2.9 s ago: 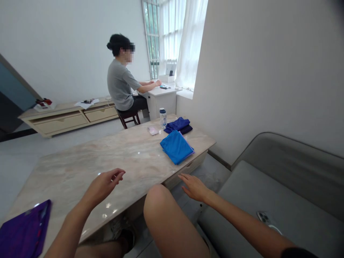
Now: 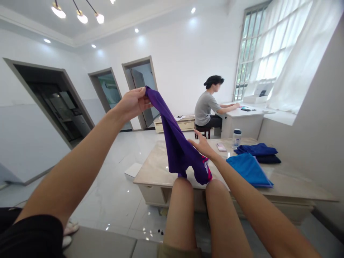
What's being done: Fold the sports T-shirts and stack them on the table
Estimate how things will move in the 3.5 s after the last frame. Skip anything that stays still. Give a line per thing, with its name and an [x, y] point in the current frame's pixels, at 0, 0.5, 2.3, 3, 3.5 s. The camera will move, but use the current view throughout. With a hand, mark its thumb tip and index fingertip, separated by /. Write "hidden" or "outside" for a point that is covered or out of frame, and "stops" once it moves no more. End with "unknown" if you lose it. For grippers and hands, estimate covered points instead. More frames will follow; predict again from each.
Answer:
purple sports T-shirt with pink striped sleeve: [180, 147] [150, 168] hidden [185, 207] [183, 250]
left hand: [146, 88]/[150, 92] [130, 96]/[133, 103] unknown
right hand: [189, 139]/[193, 130] [161, 172]/[158, 176] unknown

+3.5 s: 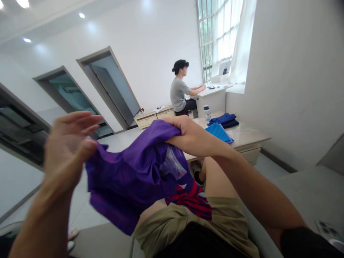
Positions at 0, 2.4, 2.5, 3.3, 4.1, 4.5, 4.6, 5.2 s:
purple sports T-shirt with pink striped sleeve: [142, 172] [205, 157] [194, 161] [162, 153] [171, 145] [172, 140] [174, 144] [179, 149]

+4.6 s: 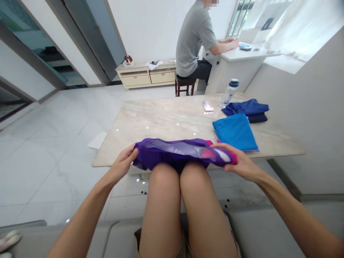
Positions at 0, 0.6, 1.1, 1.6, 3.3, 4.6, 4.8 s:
purple sports T-shirt with pink striped sleeve: [180, 154] [187, 166] [184, 163] [182, 166] [182, 164] [198, 163] [196, 160]
left hand: [140, 146]/[144, 150] [167, 167]/[165, 162] [140, 141]/[145, 142] [150, 140]/[148, 145] unknown
right hand: [218, 164]/[214, 152] [221, 165]/[218, 168] [245, 148]/[232, 151] [247, 127]/[239, 127] [225, 135]/[223, 142] [236, 124]/[228, 127] [239, 123]/[232, 125]

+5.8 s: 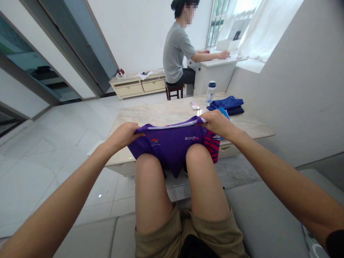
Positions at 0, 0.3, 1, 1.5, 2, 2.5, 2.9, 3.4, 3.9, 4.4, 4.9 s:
purple sports T-shirt with pink striped sleeve: [172, 143] [170, 140] [168, 137] [163, 132] [163, 137] [162, 135] [162, 137] [164, 145] [164, 144] [154, 148] [153, 150]
left hand: [144, 135]/[141, 136] [132, 127]/[132, 129] [111, 130]/[115, 131] [121, 118]/[121, 120] [138, 123]/[136, 118] [148, 143]/[145, 137] [143, 152]/[142, 151] [151, 136]/[151, 132] [147, 128]/[145, 125] [130, 147]/[128, 144] [111, 156]/[104, 158]
right hand: [198, 124]/[197, 123] [211, 113]/[205, 111] [219, 107]/[217, 109] [188, 101]/[187, 101] [177, 110]/[174, 107] [182, 138]/[180, 132] [191, 144]/[193, 147] [172, 130]/[171, 126] [172, 123]/[175, 118] [189, 132]/[188, 130] [195, 133]/[199, 134]

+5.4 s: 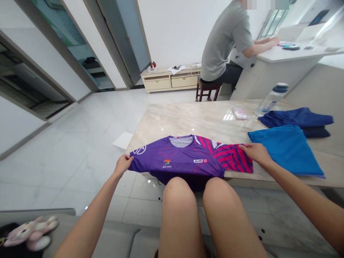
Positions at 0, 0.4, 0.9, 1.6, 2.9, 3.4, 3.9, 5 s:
purple sports T-shirt with pink striped sleeve: [182, 161] [183, 161] [184, 160] [192, 146] [194, 143] [190, 144] [189, 152] [189, 151]
left hand: [132, 157]/[130, 160] [150, 149]/[148, 147] [159, 153]/[154, 145] [168, 118]/[167, 117] [177, 155]/[177, 152] [176, 159]/[176, 145] [171, 161]/[174, 146] [189, 166]/[191, 146]
right hand: [239, 145]/[241, 148] [220, 137]/[220, 140] [205, 148]/[205, 139] [208, 108]/[211, 108] [226, 143]/[225, 144] [208, 154]/[207, 150] [227, 143]/[227, 140] [231, 136]/[230, 138]

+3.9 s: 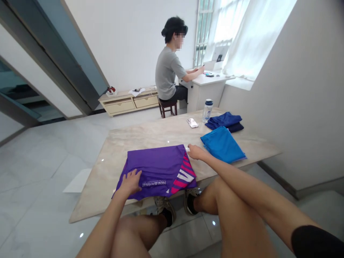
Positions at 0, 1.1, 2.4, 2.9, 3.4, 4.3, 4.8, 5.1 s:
purple sports T-shirt with pink striped sleeve: [159, 171] [158, 170] [162, 174] [164, 176] [163, 177] [162, 178] [161, 178] [159, 178]
left hand: [141, 188]/[143, 170] [160, 186]/[159, 164] [168, 165]/[164, 166] [153, 180]/[152, 185] [149, 186]/[147, 182] [146, 161]/[145, 165] [146, 164]/[147, 157] [148, 168]/[146, 161]
right hand: [188, 152]/[188, 149] [191, 145]/[191, 146] [167, 148]/[169, 149] [151, 157]/[157, 147] [150, 158]/[152, 160] [168, 157]/[171, 157] [169, 158]/[169, 158] [166, 170]/[166, 170]

